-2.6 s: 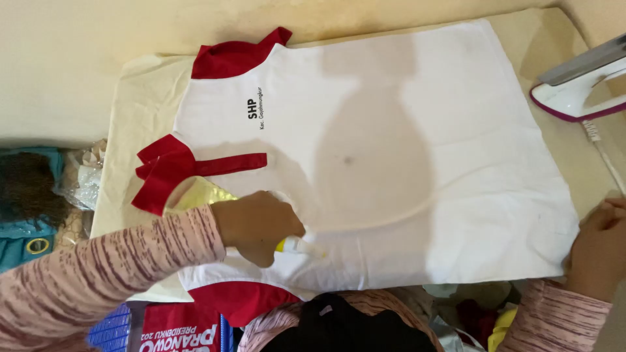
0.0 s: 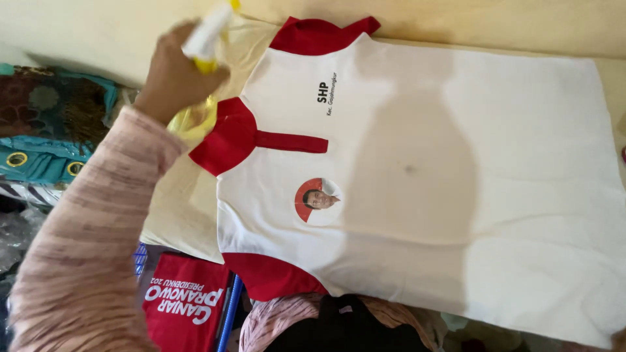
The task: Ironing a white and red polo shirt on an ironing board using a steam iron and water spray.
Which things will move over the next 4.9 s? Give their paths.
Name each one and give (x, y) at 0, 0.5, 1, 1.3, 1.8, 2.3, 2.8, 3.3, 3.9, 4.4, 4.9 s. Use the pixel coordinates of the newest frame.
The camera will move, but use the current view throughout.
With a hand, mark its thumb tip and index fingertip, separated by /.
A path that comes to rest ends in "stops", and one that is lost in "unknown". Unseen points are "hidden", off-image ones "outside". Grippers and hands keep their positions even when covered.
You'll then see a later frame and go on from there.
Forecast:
yellow spray bottle: (196, 98) (223, 38) (231, 36) (223, 26) stops
white and magenta steam iron: (623, 154) (623, 154) (623, 154) outside (459, 155) (608, 107) (513, 171) outside (557, 117) (591, 59) (492, 119)
left hand: (224, 72)/(203, 24) (224, 4)/outside (241, 36)/(193, 8) (259, 61)/(196, 29) (322, 102)/(302, 78) stops

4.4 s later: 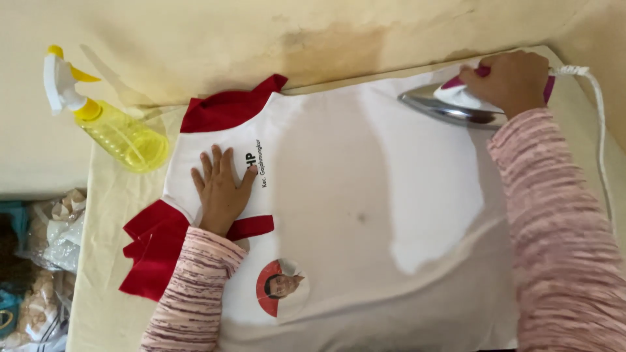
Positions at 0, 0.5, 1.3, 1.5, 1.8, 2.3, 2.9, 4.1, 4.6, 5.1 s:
white and magenta steam iron: (469, 98) (407, 177) (399, 224) (403, 219) (469, 129) (415, 202) (393, 97) (322, 181) (304, 141) (315, 117)
left hand: (253, 168)/(229, 150) (252, 164)/(225, 150) (251, 166)/(225, 148) (252, 166)/(226, 148) (253, 166)/(227, 149) (253, 163)/(225, 151) (253, 164)/(224, 152) (227, 168)/(201, 158) (221, 169)/(196, 157) (221, 169)/(197, 157)
right hand: (463, 68)/(489, 89) (405, 165)/(426, 162) (383, 228)/(413, 222) (385, 215)/(421, 211) (469, 81)/(497, 109) (404, 211)/(428, 202) (392, 74)/(414, 80) (325, 165)/(348, 159) (294, 112)/(319, 118) (321, 70)/(339, 89)

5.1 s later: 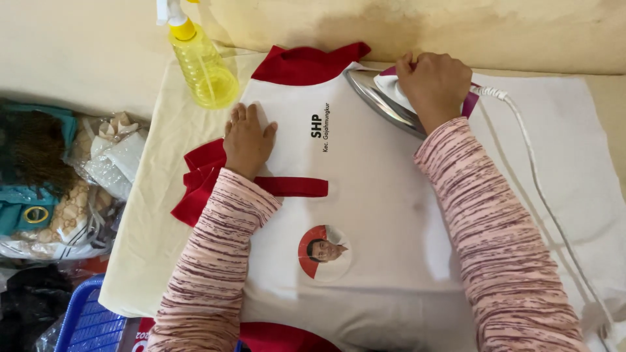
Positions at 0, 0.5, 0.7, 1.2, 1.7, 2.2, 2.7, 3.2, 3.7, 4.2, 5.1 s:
white and magenta steam iron: (406, 98) (409, 99) (411, 100) (402, 125) (362, 151) (324, 179) (503, 154) (508, 141) (311, 117) (430, 101) (461, 112)
left hand: (272, 124)/(252, 105) (272, 124)/(252, 105) (272, 124)/(252, 105) (273, 124)/(252, 107) (271, 118)/(251, 105) (261, 101)/(251, 102) (261, 105)/(246, 98) (256, 101)/(241, 94) (220, 83)/(232, 83) (242, 87)/(251, 104) (250, 90)/(257, 110)
right hand: (410, 54)/(418, 79) (410, 53)/(421, 80) (412, 55)/(424, 85) (398, 96)/(416, 109) (348, 127)/(371, 137) (301, 161)/(326, 170) (524, 118)/(530, 144) (522, 109)/(525, 120) (285, 91)/(309, 107) (426, 67)/(442, 84) (450, 89)/(463, 95)

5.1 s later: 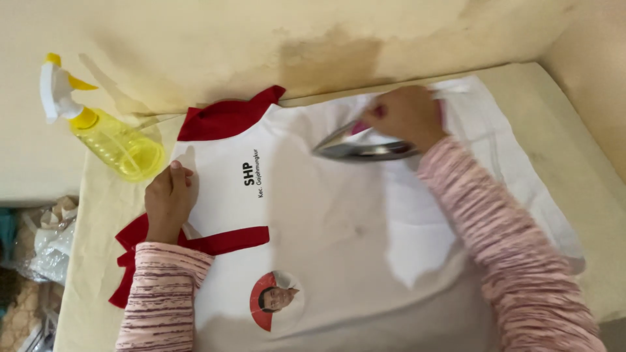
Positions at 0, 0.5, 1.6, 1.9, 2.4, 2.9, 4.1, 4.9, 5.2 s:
white and magenta steam iron: (379, 133) (363, 151) (399, 232) (485, 150) (470, 256) (499, 152) (449, 139) (405, 116) (377, 197)
left hand: (176, 162)/(191, 176) (171, 162)/(188, 174) (174, 160)/(190, 173) (178, 161)/(192, 176) (175, 162)/(177, 184) (178, 167)/(177, 179) (170, 169)/(187, 183) (168, 166)/(186, 179) (165, 166)/(184, 179)
right hand: (362, 116)/(378, 117) (351, 127)/(369, 132) (387, 227)/(409, 227) (494, 118)/(511, 140) (470, 249)/(486, 256) (502, 117)/(519, 149) (451, 120)/(455, 118) (395, 94)/(414, 99) (361, 190)/(388, 185)

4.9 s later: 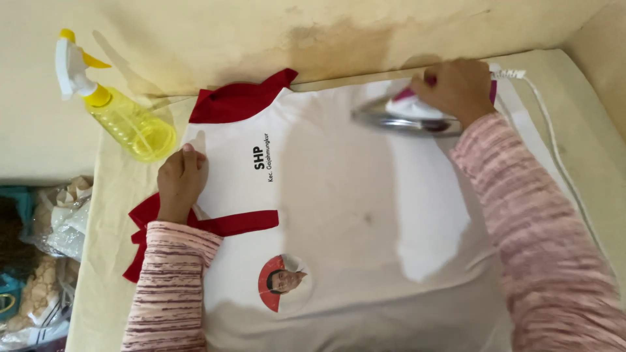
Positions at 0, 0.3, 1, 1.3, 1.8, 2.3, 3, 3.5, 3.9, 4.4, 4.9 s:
white and magenta steam iron: (423, 108) (390, 186) (354, 148) (336, 137) (339, 117) (390, 117) (578, 124) outside (625, 137) stops
white and red polo shirt: (368, 218) (368, 218) (368, 218) (368, 218) (368, 218) (368, 218) (368, 218) (368, 218) (368, 218) (368, 218) (351, 230)
left hand: (188, 146)/(203, 161) (185, 146)/(202, 161) (187, 145)/(202, 162) (186, 145)/(202, 161) (189, 145)/(204, 160) (186, 147)/(203, 163) (192, 152)/(205, 166) (191, 151)/(205, 166) (192, 152)/(204, 165) (215, 160)/(194, 156) (205, 143)/(178, 126)
right hand: (414, 85)/(433, 91) (377, 177)/(404, 173) (343, 135)/(360, 130) (320, 111)/(343, 119) (320, 93)/(347, 100) (381, 79)/(403, 96) (610, 87)/(616, 110) outside (588, 239)/(590, 221) (599, 246)/(596, 236) (469, 104)/(485, 98)

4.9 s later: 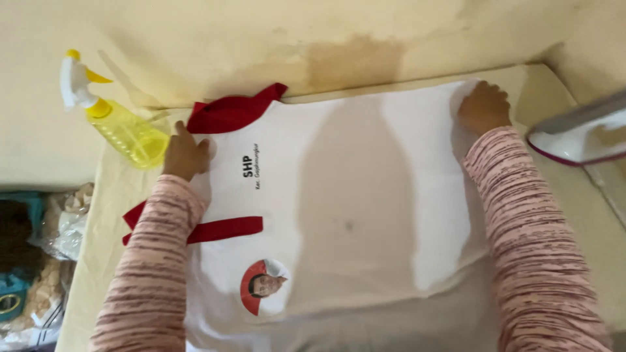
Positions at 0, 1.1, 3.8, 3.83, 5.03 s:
white and magenta steam iron: (582, 132) hidden (402, 167) (380, 178) (239, 187)
white and red polo shirt: (348, 225) (343, 183) (339, 181) (326, 136) (323, 165)
left hand: (206, 142)/(180, 126) (168, 71)/(167, 71) (205, 281)/(191, 310) (203, 282)/(191, 309) (229, 345)/(238, 324)
right hand: (466, 100)/(482, 94) (521, 48)/(549, 32) (410, 151)/(426, 143) (393, 162)/(411, 148) (218, 187)/(257, 166)

